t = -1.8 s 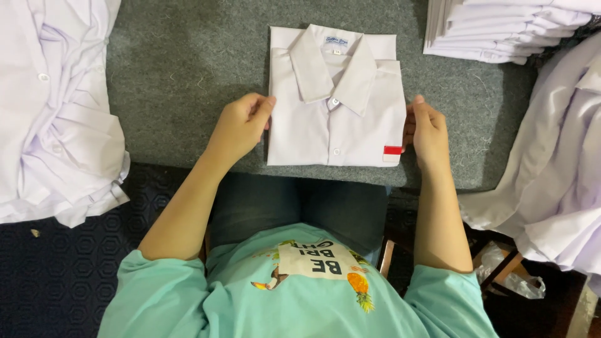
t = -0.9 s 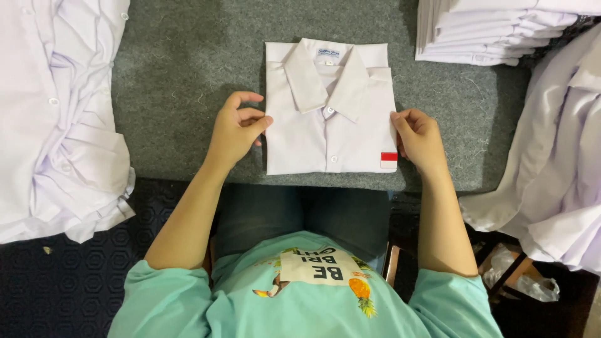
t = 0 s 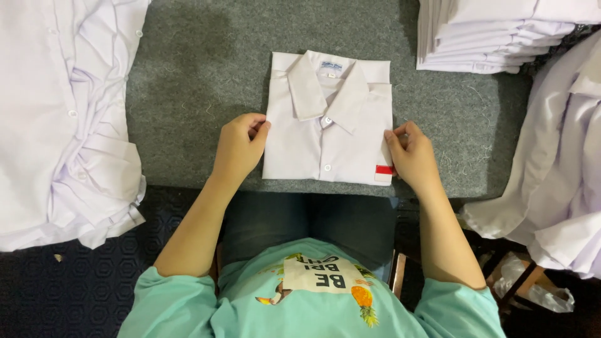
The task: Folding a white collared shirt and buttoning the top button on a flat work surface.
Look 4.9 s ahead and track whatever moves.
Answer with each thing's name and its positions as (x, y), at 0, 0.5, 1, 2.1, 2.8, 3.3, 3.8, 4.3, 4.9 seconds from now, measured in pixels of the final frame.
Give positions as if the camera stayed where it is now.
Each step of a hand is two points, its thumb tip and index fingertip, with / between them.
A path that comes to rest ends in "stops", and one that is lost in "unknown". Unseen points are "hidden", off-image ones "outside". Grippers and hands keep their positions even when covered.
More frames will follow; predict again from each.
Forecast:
left hand: (267, 125)/(266, 120) (267, 131)/(263, 124) (326, 136)/(326, 110) (337, 202)/(352, 170) (325, 161)/(330, 143) (330, 116)/(327, 113) (331, 109)/(330, 108) (326, 109)/(324, 108) (354, 84)/(347, 89)
right hand: (391, 135)/(393, 139) (389, 135)/(391, 139) (345, 140)/(354, 113) (352, 174)/(360, 145) (351, 175)/(360, 147) (332, 185)/(342, 166) (304, 196)/(309, 165) (305, 188)/(308, 161) (317, 183)/(315, 166)

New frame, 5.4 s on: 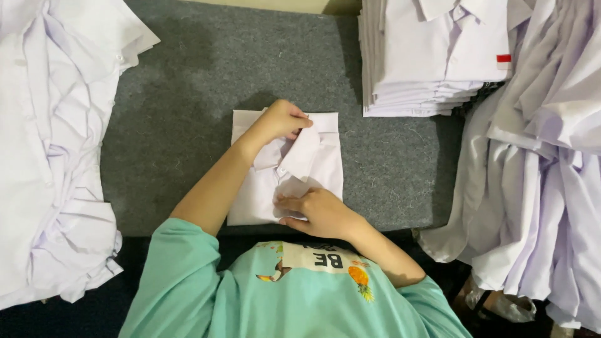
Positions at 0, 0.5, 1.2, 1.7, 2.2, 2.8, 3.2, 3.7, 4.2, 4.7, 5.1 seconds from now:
left hand: (312, 124)/(308, 121) (307, 122)/(307, 117) (306, 132)/(307, 122) (286, 104)/(293, 97) (266, 113)/(268, 110) (285, 123)/(283, 111) (289, 112)/(288, 108) (285, 108)/(287, 105) (281, 111)/(286, 112) (255, 107)/(267, 103) (258, 111)/(267, 102)
right hand: (283, 221)/(278, 208) (278, 222)/(272, 206) (284, 175)/(287, 152) (279, 181)/(283, 151) (269, 176)/(269, 158) (266, 178)/(264, 159) (294, 112)/(290, 104) (289, 110)/(290, 108) (322, 85)/(318, 70) (275, 120)/(273, 108) (271, 116)/(272, 109)

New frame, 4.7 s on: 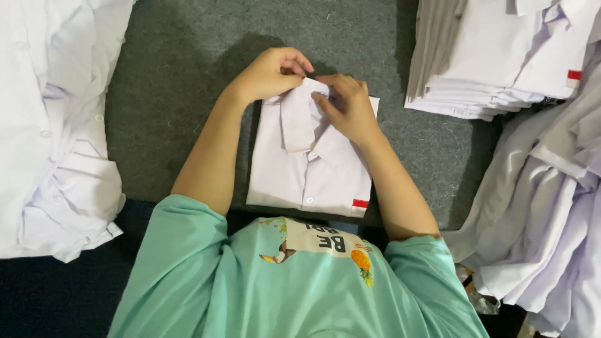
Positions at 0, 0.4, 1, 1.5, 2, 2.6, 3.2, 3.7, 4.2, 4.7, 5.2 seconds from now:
left hand: (296, 78)/(310, 75) (298, 83)/(310, 74) (304, 101)/(305, 90) (283, 95)/(290, 92) (298, 90)/(294, 97) (299, 83)/(304, 87) (304, 85)/(305, 89) (339, 112)/(325, 101) (340, 109)/(331, 107) (339, 107)/(330, 105) (337, 129)/(320, 124)
right hand: (316, 97)/(316, 83) (310, 91)/(314, 83) (314, 78)/(312, 85) (292, 114)/(307, 123) (290, 128)/(304, 123) (323, 93)/(323, 99) (345, 103)/(347, 107) (350, 104)/(352, 107) (369, 124)/(374, 124) (372, 119)/(376, 121) (333, 185)/(331, 189)

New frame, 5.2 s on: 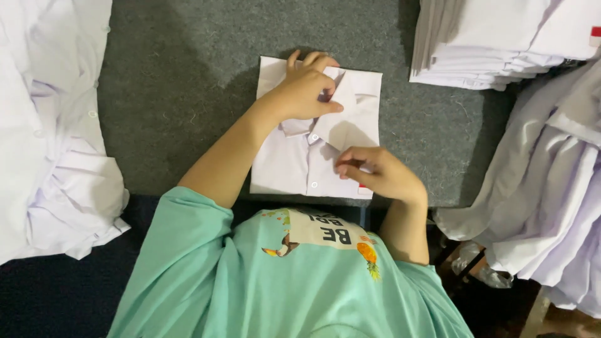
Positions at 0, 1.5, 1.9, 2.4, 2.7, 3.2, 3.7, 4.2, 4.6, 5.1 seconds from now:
left hand: (341, 111)/(322, 106) (346, 99)/(328, 99) (328, 177)/(346, 141) (323, 175)/(336, 146) (322, 175)/(336, 146) (332, 172)/(344, 141) (283, 135)/(290, 105) (274, 118)/(277, 91) (287, 135)/(281, 96) (279, 175)/(270, 138)
right hand: (340, 169)/(337, 173) (302, 199)/(293, 185) (358, 172)/(353, 166) (332, 192)/(329, 160) (363, 173)/(363, 141) (343, 158)/(351, 124) (312, 169)/(324, 122) (292, 180)/(294, 139) (301, 172)/(302, 136) (319, 162)/(318, 130)

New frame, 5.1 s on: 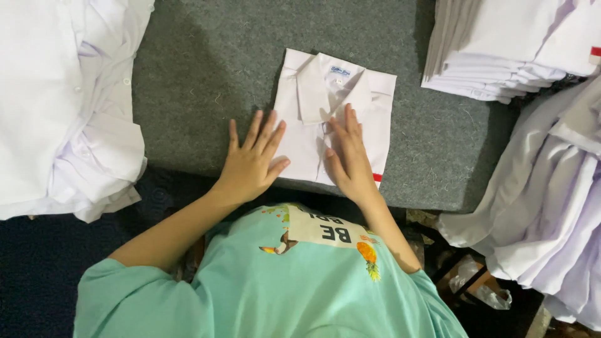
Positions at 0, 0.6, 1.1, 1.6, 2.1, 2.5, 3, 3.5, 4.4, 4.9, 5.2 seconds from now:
folded white collared shirt: (331, 121) (331, 121) (331, 121) (331, 121) (331, 121) (330, 124) (294, 112) (283, 88) (311, 107) stops
left hand: (288, 161)/(284, 124) (324, 180)/(344, 155) (322, 177)/(342, 154) (322, 177)/(342, 154) (309, 160)/(320, 148) (286, 118)/(269, 112) (268, 67)/(271, 86) (345, 95)/(341, 91) (258, 139)/(246, 122) (253, 106)/(248, 111) (256, 89)/(253, 87)
right hand: (328, 150)/(331, 118) (328, 180)/(347, 142) (344, 166)/(363, 136) (355, 124)/(371, 104) (376, 122)/(401, 103) (337, 149)/(362, 116) (322, 156)/(333, 114) (367, 134)/(348, 117) (363, 154)/(370, 128) (365, 128)/(367, 137) (373, 113)/(369, 114)

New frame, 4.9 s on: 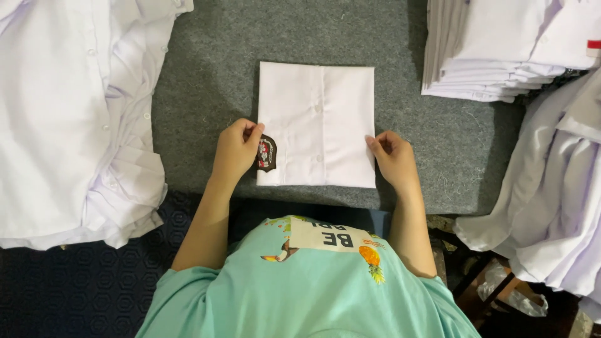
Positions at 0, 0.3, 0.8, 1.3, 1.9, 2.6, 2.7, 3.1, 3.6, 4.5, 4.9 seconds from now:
left hand: (261, 127)/(258, 133) (264, 112)/(261, 110) (265, 79)/(262, 78) (266, 68)/(256, 56) (287, 134)/(295, 115) (284, 56)/(274, 13) (314, 115)/(327, 83) (322, 121)/(338, 95) (312, 79)/(310, 34) (330, 164)/(326, 126) (326, 168)/(321, 132)
right hand: (371, 139)/(373, 147) (376, 123)/(373, 125) (371, 81)/(369, 84) (368, 71)/(367, 72) (302, 141)/(291, 107) (301, 157)/(296, 124) (298, 159)/(296, 129) (301, 159)/(298, 130) (306, 148)/(311, 111) (309, 145)/(323, 110) (340, 155)/(358, 128)

